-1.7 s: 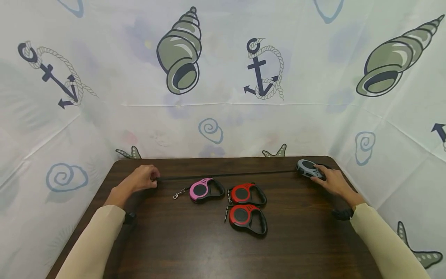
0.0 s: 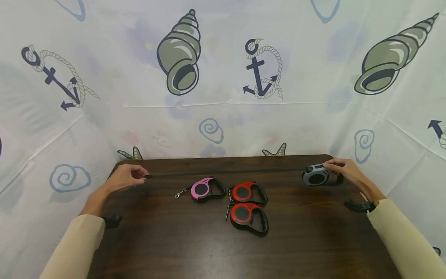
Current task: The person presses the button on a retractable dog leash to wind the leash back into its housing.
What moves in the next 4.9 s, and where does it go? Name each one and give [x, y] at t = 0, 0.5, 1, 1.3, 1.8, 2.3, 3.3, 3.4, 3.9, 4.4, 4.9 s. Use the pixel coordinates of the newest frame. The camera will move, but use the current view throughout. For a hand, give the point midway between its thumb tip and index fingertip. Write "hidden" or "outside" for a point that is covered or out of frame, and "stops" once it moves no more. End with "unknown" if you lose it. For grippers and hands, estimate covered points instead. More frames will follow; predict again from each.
gray retractable dog leash: [321, 175] [323, 179] [323, 176] [323, 176] [319, 177] [312, 176] [300, 174] [300, 174] [294, 174] [290, 174] [284, 174]
left hand: [141, 178] [138, 178] [138, 178] [139, 178] [140, 177] [145, 176] [157, 173] [158, 173] [161, 174] [166, 173] [171, 174]
right hand: [318, 165] [321, 166] [321, 165] [321, 165] [316, 168] [309, 167] [297, 166] [296, 166] [291, 166] [286, 166] [281, 166]

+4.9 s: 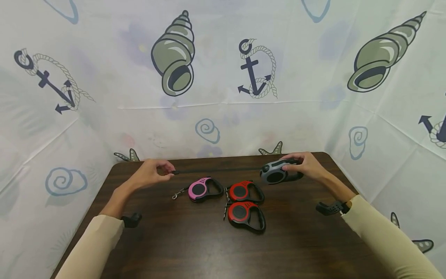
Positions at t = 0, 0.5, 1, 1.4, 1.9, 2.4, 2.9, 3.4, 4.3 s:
gray retractable dog leash: [280, 172] [275, 172] [269, 173] [266, 173] [261, 174] [255, 175] [248, 176] [239, 178] [232, 182]
left hand: [168, 174] [172, 175] [177, 175] [180, 175] [185, 176] [188, 177] [193, 178] [198, 180] [203, 181]
right hand: [277, 164] [272, 165] [266, 165] [263, 165] [259, 166] [253, 167] [245, 168] [237, 170] [229, 173]

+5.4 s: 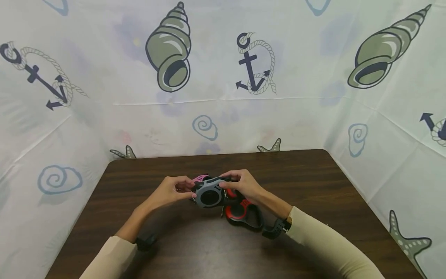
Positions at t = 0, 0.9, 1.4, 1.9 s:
gray retractable dog leash: [215, 193] [194, 209] stops
left hand: [190, 192] [170, 206] stops
right hand: [214, 182] [193, 194] [194, 197] [196, 200]

